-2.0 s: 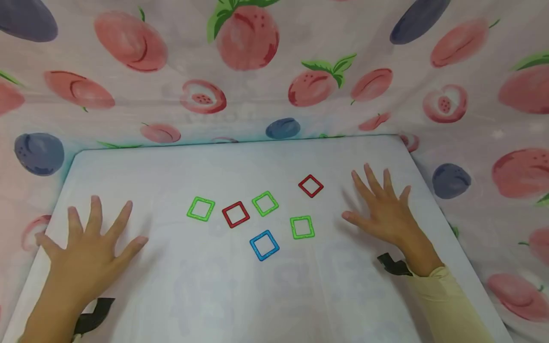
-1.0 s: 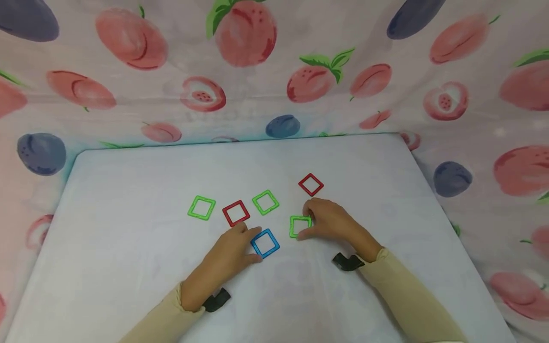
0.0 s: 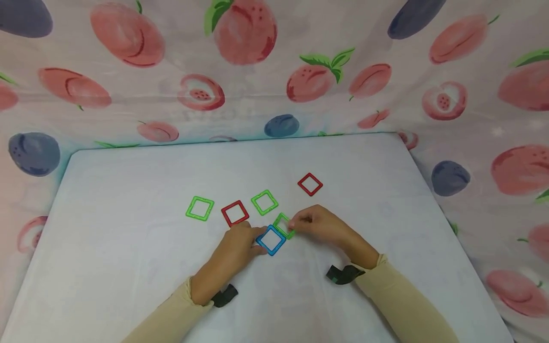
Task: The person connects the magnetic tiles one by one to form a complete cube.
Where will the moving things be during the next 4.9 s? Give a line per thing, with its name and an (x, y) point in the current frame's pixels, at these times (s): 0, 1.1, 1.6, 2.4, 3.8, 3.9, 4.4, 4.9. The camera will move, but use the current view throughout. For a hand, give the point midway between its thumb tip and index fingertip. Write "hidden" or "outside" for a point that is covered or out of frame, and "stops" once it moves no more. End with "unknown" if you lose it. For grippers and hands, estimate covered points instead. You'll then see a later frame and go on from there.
green square magnetic tile: (284, 226) (268, 230) (263, 226) stops
green square magnetic tile: (264, 202) (264, 202) (264, 202) (265, 203) (279, 218) (278, 219) stops
left hand: (268, 240) (267, 231) (263, 232) (263, 231) (263, 231) (263, 231) (262, 229) (264, 225)
right hand: (289, 227) (274, 229) (270, 202) (273, 201) (281, 220) stops

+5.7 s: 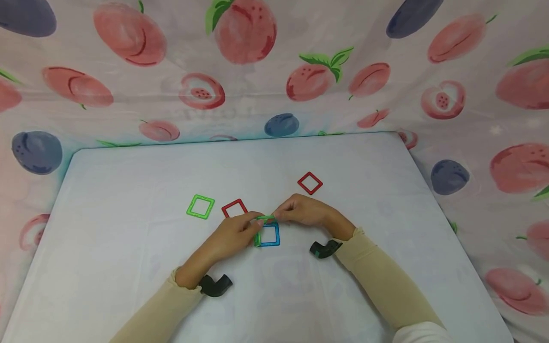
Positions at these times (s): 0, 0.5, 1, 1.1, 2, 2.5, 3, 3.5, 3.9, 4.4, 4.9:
red square magnetic tile: (310, 183) (310, 183) (310, 183) (309, 182) (305, 190) (294, 211) (288, 223) (282, 226) stops
right hand: (277, 221) (274, 219) (301, 178) (309, 173) (310, 186) (296, 211) (290, 225) (280, 227) (282, 227) (281, 217) (277, 214)

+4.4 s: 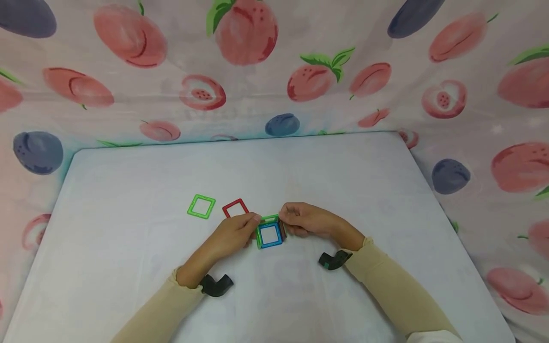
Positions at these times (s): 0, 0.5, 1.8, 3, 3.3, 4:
green square magnetic tile: (258, 233) (258, 233) (259, 233) (259, 233) (259, 233) (267, 243)
red square magnetic tile: (282, 230) (282, 229) (283, 229) (282, 229) (282, 227) (274, 216)

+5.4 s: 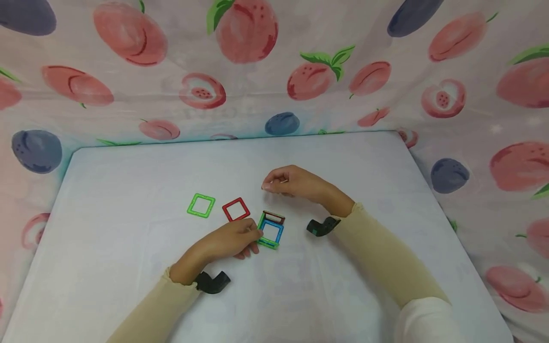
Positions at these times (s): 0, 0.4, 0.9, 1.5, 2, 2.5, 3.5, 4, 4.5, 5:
red square magnetic tile: (236, 211) (236, 211) (236, 213) (254, 200) (271, 190) (295, 208) (278, 225) stops
left hand: (262, 238) (261, 238) (261, 239) (260, 239) (261, 238) (260, 238) (260, 238) (262, 220) stops
right hand: (265, 189) (239, 194) (241, 205) (265, 195) (281, 190) (299, 211) (279, 231) (274, 224) stops

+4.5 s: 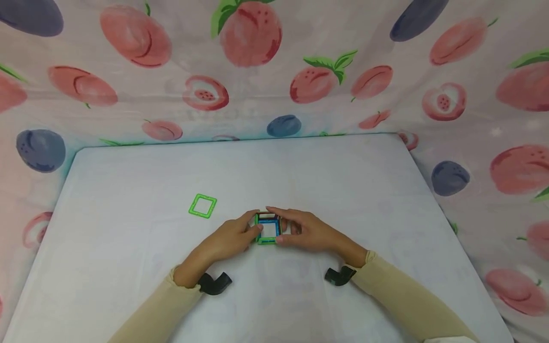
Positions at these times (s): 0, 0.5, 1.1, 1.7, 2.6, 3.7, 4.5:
right hand: (274, 225) (275, 224) (275, 222) (276, 218) (275, 219) (280, 209) (226, 193)

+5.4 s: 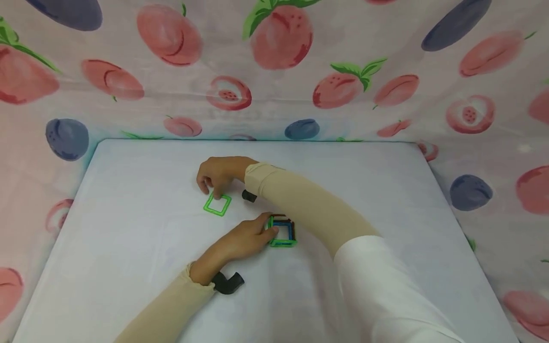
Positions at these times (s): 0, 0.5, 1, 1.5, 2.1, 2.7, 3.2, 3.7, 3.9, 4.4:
green square magnetic tile: (218, 203) (220, 196) (284, 211) (282, 229) stops
left hand: (277, 221) (278, 222) (278, 226) (277, 232) (273, 234) (276, 236) (274, 238) (276, 227) stops
right hand: (214, 197) (228, 187) (292, 201) (291, 220) (295, 226) (297, 228) (296, 229) (291, 230) stops

